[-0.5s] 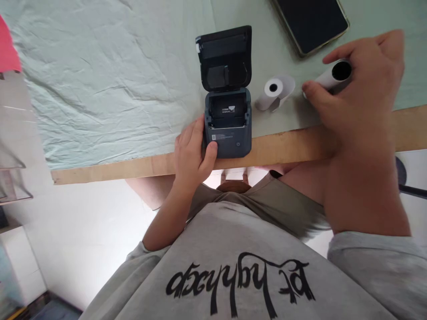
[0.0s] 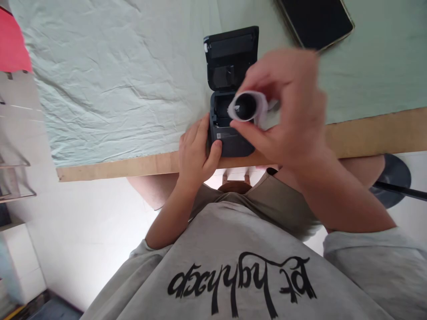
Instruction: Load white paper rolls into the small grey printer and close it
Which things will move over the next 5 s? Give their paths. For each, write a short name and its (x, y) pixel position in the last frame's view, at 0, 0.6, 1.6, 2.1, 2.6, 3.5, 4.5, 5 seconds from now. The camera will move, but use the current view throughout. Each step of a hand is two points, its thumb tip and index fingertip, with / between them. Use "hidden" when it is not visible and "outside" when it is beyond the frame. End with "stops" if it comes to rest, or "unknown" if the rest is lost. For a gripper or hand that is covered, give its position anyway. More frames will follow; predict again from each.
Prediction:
small grey printer with hinged lid: (231, 114) (233, 115) (233, 113) (233, 113) (234, 118) (234, 122) stops
white paper roll with wide black core: (248, 108) (234, 101) (233, 110) (230, 112) (230, 121) hidden hidden hidden
right hand: (241, 114)/(239, 85) (237, 102)/(220, 105) (238, 105)/(227, 97) (235, 103)/(227, 107) (235, 134)/(243, 145) (239, 120)/(265, 137) (241, 119)/(274, 133) (240, 119)/(272, 134)

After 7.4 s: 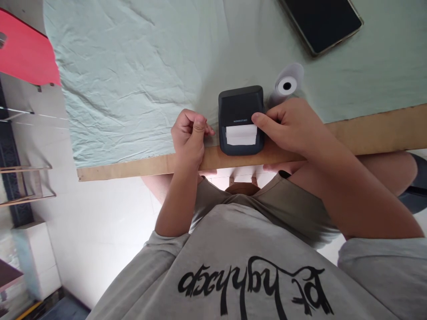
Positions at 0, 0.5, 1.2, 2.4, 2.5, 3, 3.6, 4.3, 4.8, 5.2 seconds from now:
small grey printer with hinged lid: (241, 120) (241, 120) (241, 120) (241, 121) (241, 120) (241, 120) (241, 112) stops
white paper roll with wide black core: hidden hidden hidden hidden hidden hidden (240, 116) (240, 116) (250, 95) (426, 9)
left hand: (200, 112)/(200, 128) (210, 117)/(201, 127) (198, 112)/(202, 128) (245, 163)/(225, 113) (246, 161)/(226, 114) (234, 143)/(223, 113) (234, 144)/(223, 113) (220, 143)/(224, 112) (210, 142)/(222, 115) (217, 140)/(222, 115)
right hand: (247, 117)/(280, 132) (249, 118)/(279, 133) (248, 118)/(277, 135) (249, 117)/(273, 139) (248, 121)/(274, 139) (252, 119)/(262, 122) (254, 101)/(243, 105) (247, 114)/(242, 107) (261, 106)/(257, 84) outside/(393, 17)

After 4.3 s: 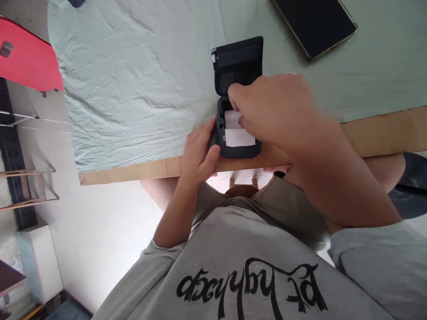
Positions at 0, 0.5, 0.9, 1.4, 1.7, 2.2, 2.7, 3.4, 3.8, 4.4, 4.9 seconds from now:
white paper roll with wide black core: (238, 120) (244, 102) (418, 15) (328, 71) (316, 67) (323, 67) stops
white paper roll with narrow core: (280, 94) (280, 94) (280, 94) (280, 94) (280, 94) (280, 94) (281, 95) (278, 104) (273, 98) stops
left hand: (218, 148)/(222, 117) (207, 147)/(220, 119) (214, 145)/(219, 120) stops
right hand: (244, 118)/(239, 111) (257, 111)/(252, 90) (425, 1)/(386, 22) (301, 83)/(328, 78) (307, 90)/(319, 52) (311, 88)/(318, 65) (278, 106)/(274, 91) (269, 116)/(272, 89) (271, 114)/(272, 88) (268, 112)/(264, 97) (271, 117)/(262, 91)

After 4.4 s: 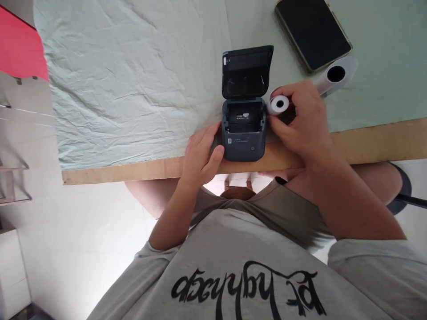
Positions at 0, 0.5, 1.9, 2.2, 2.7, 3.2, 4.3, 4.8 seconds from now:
small grey printer with hinged lid: (244, 117) (244, 117) (244, 118) (244, 120) (243, 118) (243, 118) (243, 127) (243, 128)
white paper roll with narrow core: (278, 106) (277, 104) hidden (248, 106) (244, 114) (243, 125) hidden hidden
left hand: (222, 146)/(223, 123) (222, 146)/(223, 123) (223, 147)/(223, 123) (224, 147)/(223, 123) (224, 146)/(224, 122) (231, 137)/(222, 117) (241, 152)/(233, 116) (244, 155)/(229, 114)

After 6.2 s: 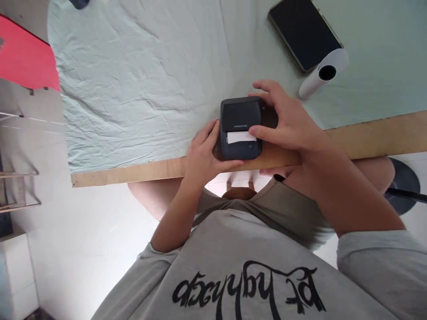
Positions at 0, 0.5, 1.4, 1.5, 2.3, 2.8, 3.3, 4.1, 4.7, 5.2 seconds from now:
small grey printer with hinged lid: (241, 129) (241, 122) (242, 117) stops
white paper roll with wide black core: (318, 79) (318, 79) (318, 79) (318, 79) (318, 79) (318, 79) (318, 79) (313, 81) (320, 78) (327, 69)
white paper roll with narrow core: hidden (240, 119) (241, 122) (241, 123) (299, 103) (281, 103) stops
left hand: (246, 163)/(224, 120) (232, 145)/(221, 121) (219, 143)/(222, 127) stops
right hand: (248, 132)/(245, 90) (255, 93)/(247, 82) (247, 122)/(238, 116) (246, 121)/(235, 115) (270, 112)/(288, 105) (270, 117)/(270, 89) (321, 89)/(331, 58) (303, 104)/(309, 59) (304, 98)/(312, 61) (317, 87)/(349, 32)

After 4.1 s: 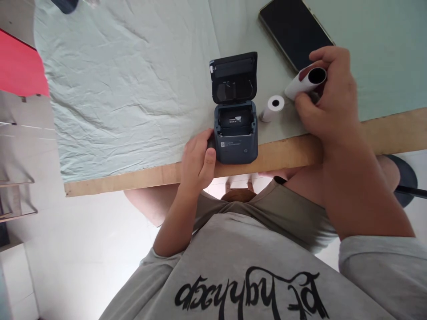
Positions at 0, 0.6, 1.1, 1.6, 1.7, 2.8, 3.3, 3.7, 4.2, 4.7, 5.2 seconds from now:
small grey printer with hinged lid: (236, 121) (236, 120) (235, 120) (236, 121) (236, 120) (236, 121) (235, 121) (236, 131) stops
white paper roll with wide black core: (307, 83) (314, 79) (321, 70) (300, 69) (295, 69) (229, 126) (235, 128) hidden hidden hidden hidden
left hand: (213, 148)/(216, 131) (213, 149)/(217, 131) (214, 148)/(217, 131) (215, 149)/(217, 131) (219, 150)/(216, 131) (212, 136)/(213, 118) (230, 142)/(218, 115) (231, 144)/(221, 116) (232, 150)/(227, 125) (232, 149)/(227, 128) (230, 147)/(216, 115)
right hand: (298, 105)/(303, 60) (299, 99)/(306, 62) (312, 89)/(342, 33) unknown

